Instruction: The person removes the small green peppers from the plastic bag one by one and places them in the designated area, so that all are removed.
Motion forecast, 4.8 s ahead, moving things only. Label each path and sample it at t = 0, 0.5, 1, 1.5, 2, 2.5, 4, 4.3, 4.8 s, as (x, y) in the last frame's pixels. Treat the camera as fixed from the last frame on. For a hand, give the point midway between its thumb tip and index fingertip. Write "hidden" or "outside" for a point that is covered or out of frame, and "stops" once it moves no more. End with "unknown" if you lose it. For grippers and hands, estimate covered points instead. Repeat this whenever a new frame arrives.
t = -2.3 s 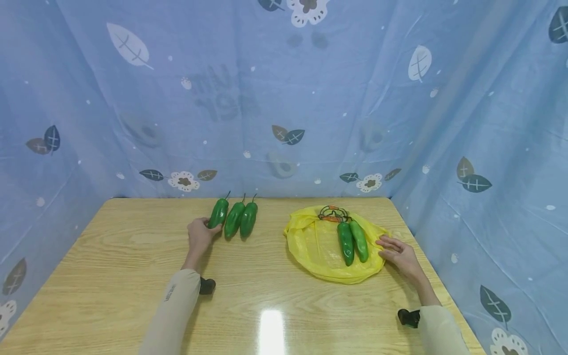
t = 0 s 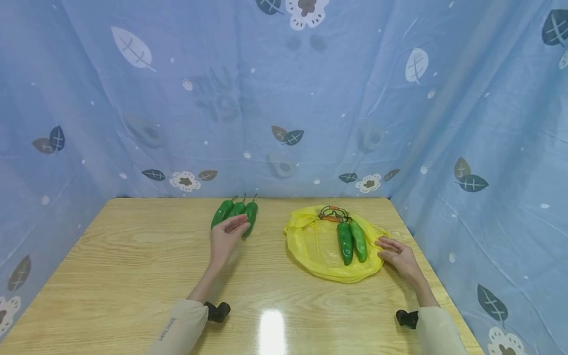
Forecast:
dark green pepper: (345, 243) (345, 243) (345, 243) (345, 243) (345, 238) (339, 236) (339, 219) (313, 213) (279, 206)
left hand: (248, 221) (286, 224) (327, 227) (351, 242) (347, 241) (341, 237) (343, 222) (317, 216) (283, 209)

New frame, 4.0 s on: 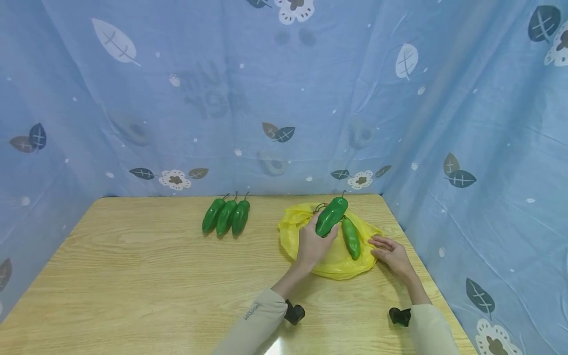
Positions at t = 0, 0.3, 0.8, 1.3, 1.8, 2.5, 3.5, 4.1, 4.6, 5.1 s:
dark green pepper: (331, 216) (305, 210) (270, 204) (223, 203) (188, 207) (184, 212) (193, 212) (194, 211) (196, 214) (197, 216)
left hand: (334, 219) (309, 214) (274, 207) (228, 206) (194, 211) (186, 217) (194, 222) (195, 223) (192, 212) (216, 204)

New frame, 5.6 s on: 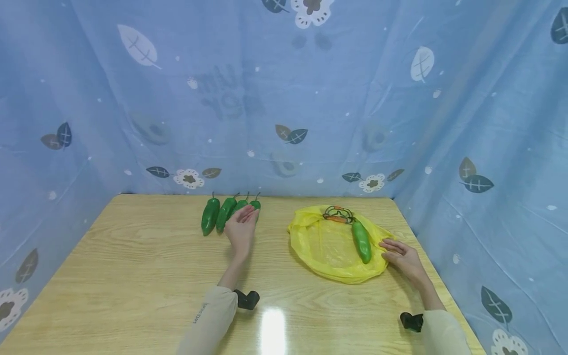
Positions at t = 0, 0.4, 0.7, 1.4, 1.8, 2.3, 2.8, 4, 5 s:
light green pepper: (362, 242) (362, 242) (362, 242) (362, 242) (362, 242) (361, 240) (361, 240) (350, 234) (332, 232)
left hand: (256, 208) (286, 214) (311, 222) (352, 241) (355, 240) (361, 244) (364, 245) (351, 237) (333, 236)

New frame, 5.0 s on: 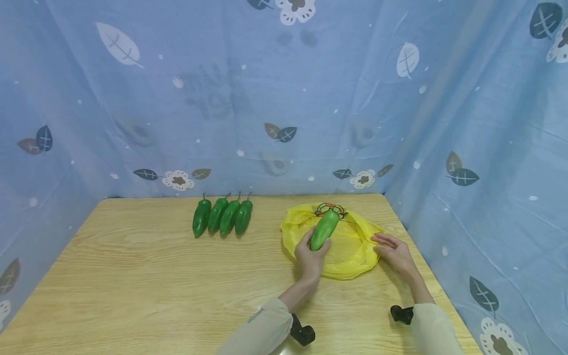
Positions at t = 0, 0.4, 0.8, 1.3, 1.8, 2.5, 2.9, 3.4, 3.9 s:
light green pepper: (324, 230) (318, 229) (309, 228) (297, 229) (274, 222) (253, 222) (241, 221) (213, 218) (197, 220)
left hand: (324, 233) (317, 233) (309, 233) (297, 233) (274, 227) (253, 228) (241, 226) (212, 223) (196, 226)

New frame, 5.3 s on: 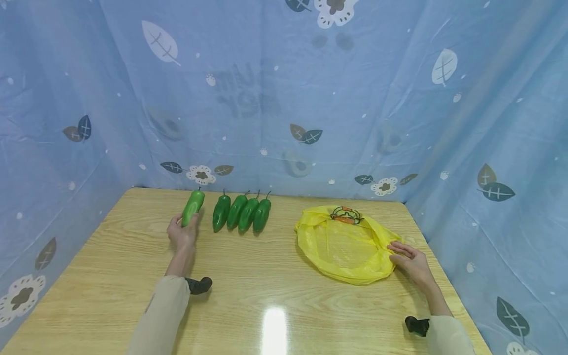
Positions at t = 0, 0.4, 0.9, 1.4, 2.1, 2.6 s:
light green pepper: (193, 207) (194, 206) (198, 210) (202, 210) stops
left hand: (189, 214) (190, 213) (193, 217) (199, 218) stops

